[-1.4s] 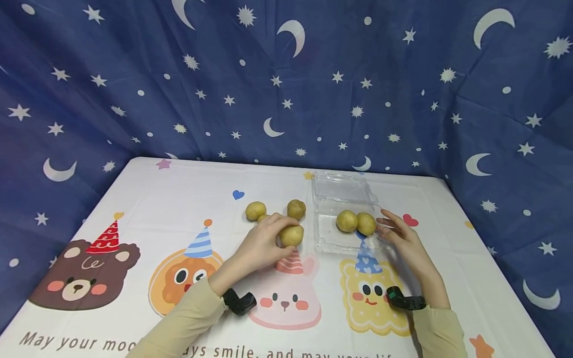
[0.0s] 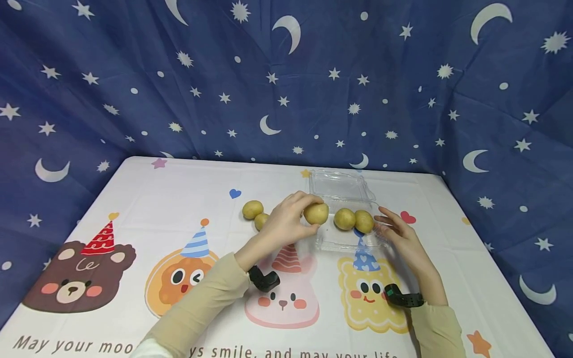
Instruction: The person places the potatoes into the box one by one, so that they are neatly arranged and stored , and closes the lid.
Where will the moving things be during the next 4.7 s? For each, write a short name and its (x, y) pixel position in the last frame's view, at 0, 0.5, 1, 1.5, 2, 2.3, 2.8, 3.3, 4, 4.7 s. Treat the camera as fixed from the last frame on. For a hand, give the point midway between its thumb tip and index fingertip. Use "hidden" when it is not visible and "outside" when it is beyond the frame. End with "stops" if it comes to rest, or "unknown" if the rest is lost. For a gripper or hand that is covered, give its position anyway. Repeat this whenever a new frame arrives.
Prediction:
yellow potato: (316, 213) (325, 206) (329, 204) (329, 208) (330, 211) (328, 213) stops
left hand: (319, 215) (327, 207) (331, 207) (331, 209) (331, 212) (331, 215) stops

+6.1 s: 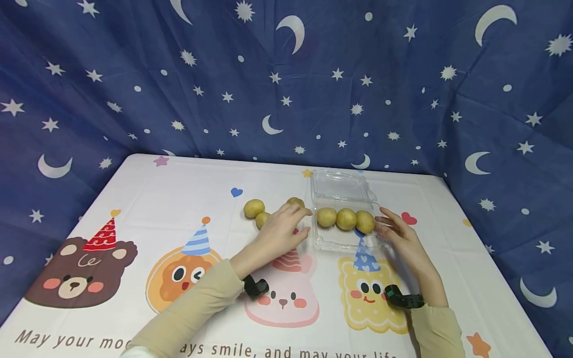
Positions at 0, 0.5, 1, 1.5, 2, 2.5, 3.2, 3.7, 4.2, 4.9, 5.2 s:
left hand: (309, 221) (290, 216) (278, 209) (263, 200) (253, 200) (254, 203) (256, 206) (257, 205) (257, 205) (253, 204) (252, 203)

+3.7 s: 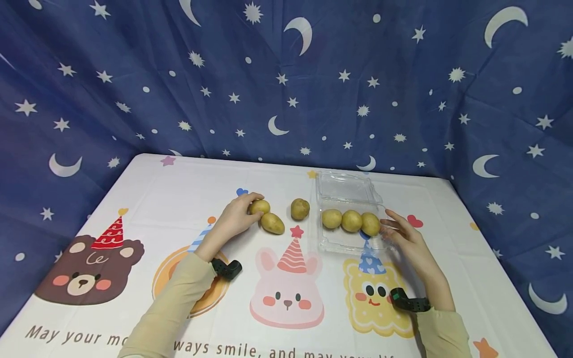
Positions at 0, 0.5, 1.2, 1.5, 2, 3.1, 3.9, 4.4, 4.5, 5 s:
yellow potato: (260, 208) (259, 208) (256, 206) (254, 205) (258, 204) (270, 202) (292, 202) (307, 204) (309, 205) (320, 206)
left hand: (263, 205) (262, 206) (259, 204) (258, 203) (260, 201) (271, 200) (294, 200) (309, 203) (312, 204) (323, 205)

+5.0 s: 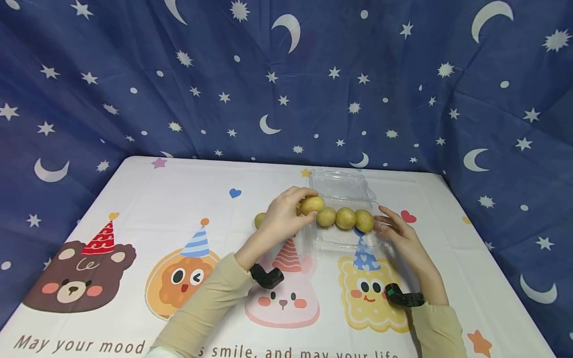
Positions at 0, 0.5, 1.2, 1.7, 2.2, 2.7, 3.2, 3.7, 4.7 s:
yellow potato: (312, 205) (325, 208) (343, 216) (357, 220) (364, 223) (368, 228) (371, 231) (372, 233) (368, 238)
left hand: (316, 204) (329, 206) (347, 214) (360, 219) (368, 223) (371, 227) (373, 230) (373, 234) (370, 236)

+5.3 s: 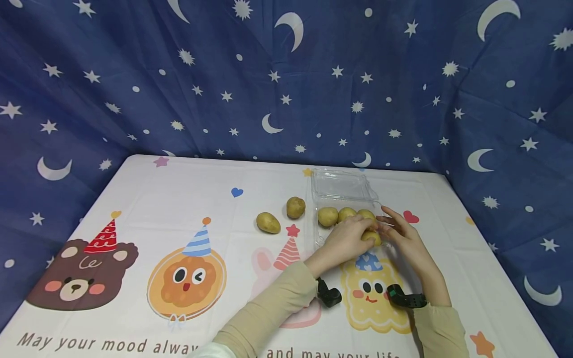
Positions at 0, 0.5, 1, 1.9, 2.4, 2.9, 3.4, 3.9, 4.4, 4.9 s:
left hand: (374, 234) (375, 232) (377, 230) (371, 228) (360, 227) (343, 225) (327, 218) (307, 213) (285, 209) (275, 207)

